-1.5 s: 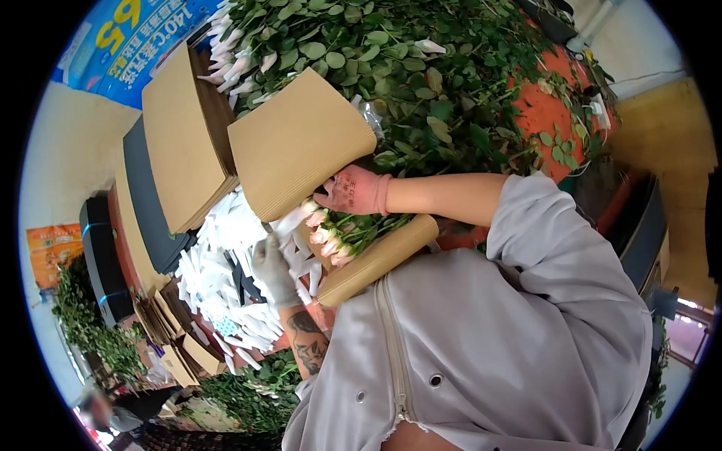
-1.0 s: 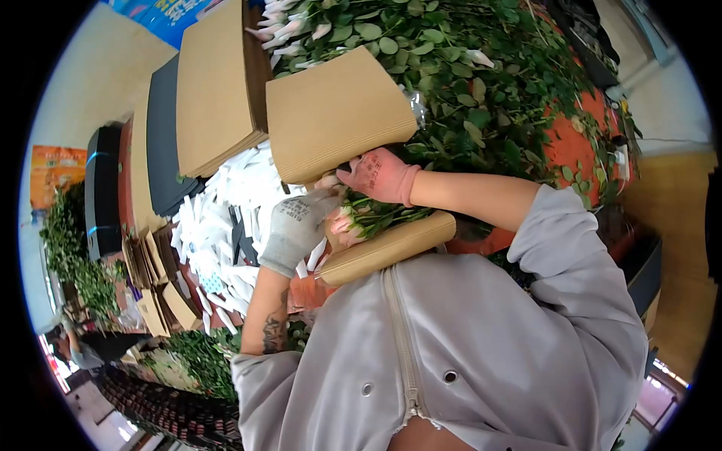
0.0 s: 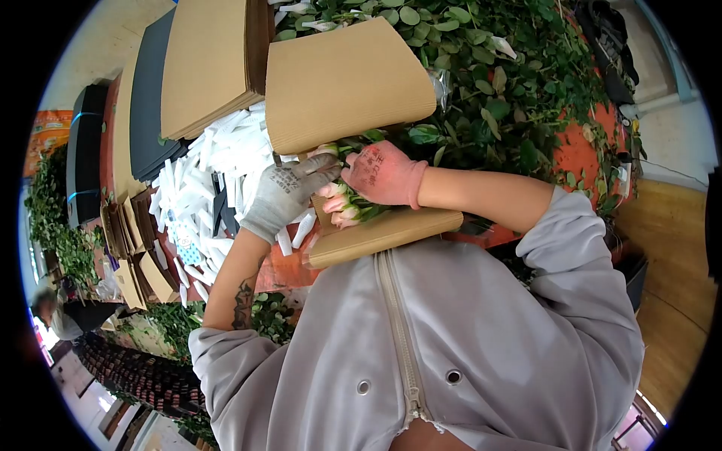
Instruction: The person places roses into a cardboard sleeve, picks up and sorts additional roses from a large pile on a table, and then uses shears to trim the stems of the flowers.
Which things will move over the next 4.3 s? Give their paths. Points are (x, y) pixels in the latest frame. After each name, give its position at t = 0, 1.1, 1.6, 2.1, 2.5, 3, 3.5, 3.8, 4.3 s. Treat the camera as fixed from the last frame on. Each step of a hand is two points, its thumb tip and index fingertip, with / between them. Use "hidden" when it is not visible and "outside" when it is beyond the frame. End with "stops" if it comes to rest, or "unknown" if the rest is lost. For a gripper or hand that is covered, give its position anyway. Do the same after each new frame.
bunch of bare pink roses: (363, 192) (366, 186) (368, 179) (365, 178) (356, 175) (361, 171) (350, 178) (363, 181) (365, 177)
left hand: (312, 187)/(333, 168) (340, 189)/(335, 172) (343, 200)/(335, 169) (337, 204)/(332, 174) (300, 191)/(299, 170) (313, 194)/(307, 163) (293, 200)/(294, 180) (336, 201)/(337, 179) (336, 202)/(336, 176)
right hand: (363, 180)/(362, 173) (374, 192)/(374, 184) (382, 214)/(383, 194) (367, 211)/(366, 198) (366, 215)/(366, 197) (365, 213)/(369, 196) (364, 206)/(361, 191) (359, 160)/(351, 145) (363, 151)/(354, 142)

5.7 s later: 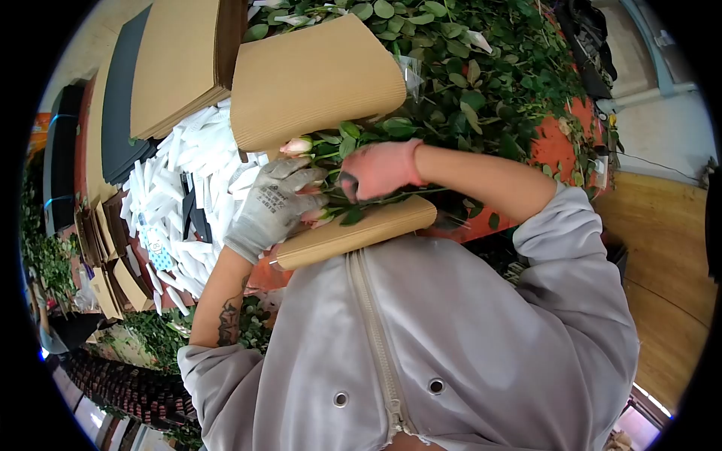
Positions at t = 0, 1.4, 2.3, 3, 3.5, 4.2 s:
corrugated cardboard sleeve: (333, 163) (333, 163) (333, 163) (333, 163) (333, 163) (343, 190)
bunch of bare pink roses: (336, 175) (335, 176) (328, 173) (326, 174) (311, 182) hidden
left hand: (309, 212)/(321, 198) (293, 191)/(302, 177) (304, 202)/(300, 181) (265, 206)/(267, 192) (263, 192)/(272, 175) (287, 264)/(272, 212)
right hand: (361, 190)/(359, 190) (348, 194)/(344, 180) (315, 216)/(331, 186) (340, 167)/(327, 148) (323, 167)/(304, 139) (557, 94)/(450, 128)

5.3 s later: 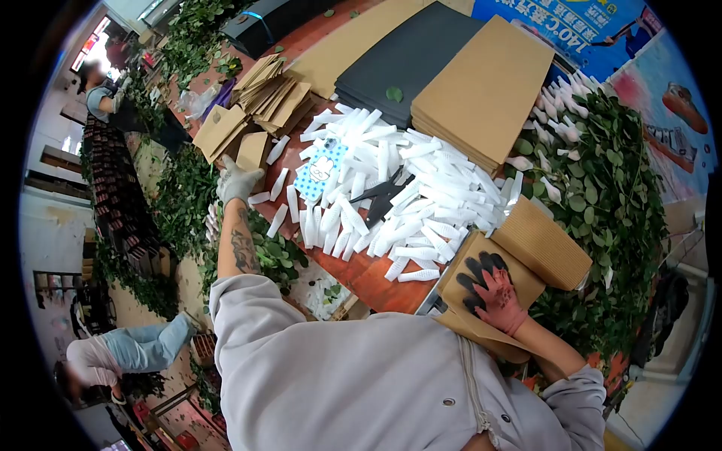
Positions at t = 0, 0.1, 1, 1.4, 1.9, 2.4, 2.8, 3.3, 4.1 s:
corrugated cardboard sleeve: (504, 280) (504, 280) (503, 299) (496, 296) (510, 276) (499, 278) stops
small cardboard strip: (253, 152) (253, 152) (542, 302) (498, 289) (521, 297) (516, 301) stops
single rose with white net cap: hidden hidden hidden hidden hidden hidden (643, 162) (691, 277) (624, 231)
left hand: (259, 173)/(224, 155) (259, 174)/(223, 157) (479, 331)/(482, 320) (467, 344)/(466, 313) (463, 323)/(466, 319) (471, 325)/(468, 317) (475, 317)/(481, 308) (589, 192)/(585, 184) (608, 180)/(603, 174)
right hand: (474, 310)/(471, 286) (473, 310)/(470, 285) (556, 307)/(546, 291) (508, 293)/(503, 292) (502, 291)/(505, 295) (579, 263)/(579, 245) (648, 151)/(649, 159) unknown

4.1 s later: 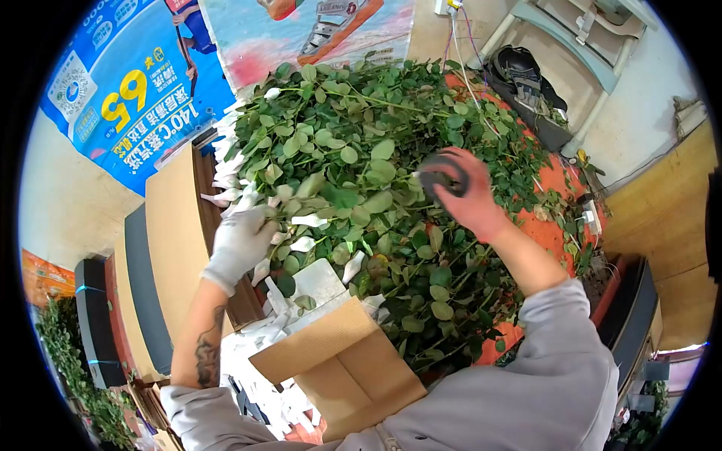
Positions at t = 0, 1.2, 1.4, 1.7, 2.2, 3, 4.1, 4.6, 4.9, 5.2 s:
bunch of roses with white net caps: hidden (310, 170) (311, 163) (324, 96) (357, 217) (343, 202) (392, 134) (516, 66) (507, 24) (350, 190)
left hand: (273, 223)/(269, 220) (253, 243)/(250, 237) (263, 259)/(261, 257) (242, 246)/(246, 237) (283, 238)/(276, 232) (303, 243)/(303, 230) (280, 236)/(286, 230) (292, 254)/(291, 250) (302, 266)/(307, 254) (297, 258)/(306, 262)
right hand: (430, 189)/(432, 157) (304, 174)/(300, 156) (307, 167)/(302, 156) (341, 92)/(328, 73) (356, 213)/(343, 207) (346, 202)/(333, 188) (401, 144)/(383, 116) (492, 68)/(483, 67) (505, 39)/(499, 24) (374, 197)/(333, 178)

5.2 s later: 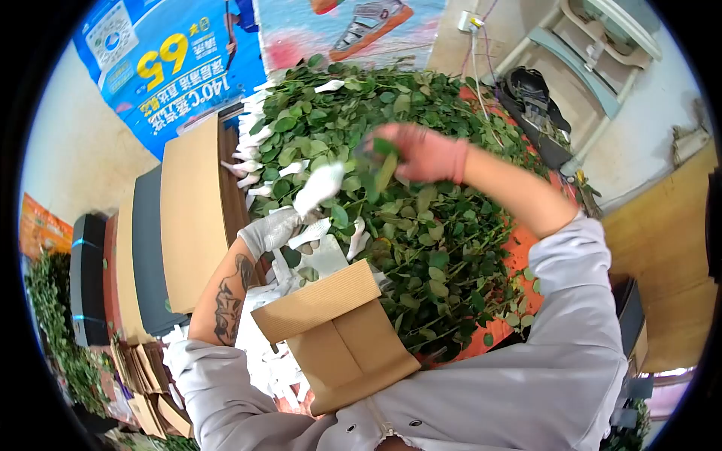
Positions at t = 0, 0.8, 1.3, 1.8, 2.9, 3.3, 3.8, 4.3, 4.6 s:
bunch of roses with white net caps: (375, 161) (410, 118) (345, 207) (393, 229) (356, 230) (359, 225) (360, 197) (445, 79) outside
single rose with white net cap: (384, 90) (384, 90) (384, 90) (384, 90) (403, 123) (439, 103) (372, 168) hidden hidden
left hand: (316, 220)/(322, 225) (375, 177)/(399, 188) (305, 245)/(310, 239) (327, 219)/(314, 203) (339, 118)/(336, 93) (377, 94)/(368, 95) (300, 215)/(311, 206) (277, 128)/(305, 129) (320, 200)/(293, 144)
right hand: (394, 170)/(362, 149) (403, 133)/(391, 96) (355, 223)/(325, 205) (411, 232)/(381, 218) (358, 240)/(345, 226) (353, 231)/(345, 225) (358, 218)/(350, 199) (432, 85)/(427, 63) unknown

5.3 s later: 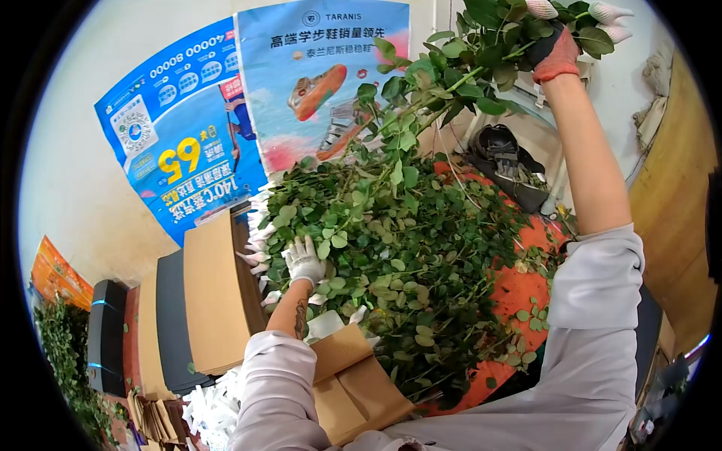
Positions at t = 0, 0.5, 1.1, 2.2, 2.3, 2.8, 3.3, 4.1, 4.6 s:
bunch of roses with white net caps: (491, 65) (518, 91) (536, 153) (378, 373) stops
smartphone in blue dotted case: hidden hidden hidden (205, 450) (205, 450) (209, 426) outside outside outside
left hand: (324, 260)/(304, 234) (318, 258)/(307, 236) (315, 256)/(305, 236) outside/(313, 440) (252, 445)/(247, 434) (222, 441)/(197, 427) outside/(270, 431) outside/(422, 434) (424, 450)/(442, 441)
right hand: (549, 7)/outside (555, 49)/(552, 33) (552, 170)/(551, 122) (375, 416)/(351, 382) (372, 431)/(352, 402) (359, 447)/(352, 426) outside/(359, 427) (425, 450)/(421, 417) (457, 444)/(441, 432)

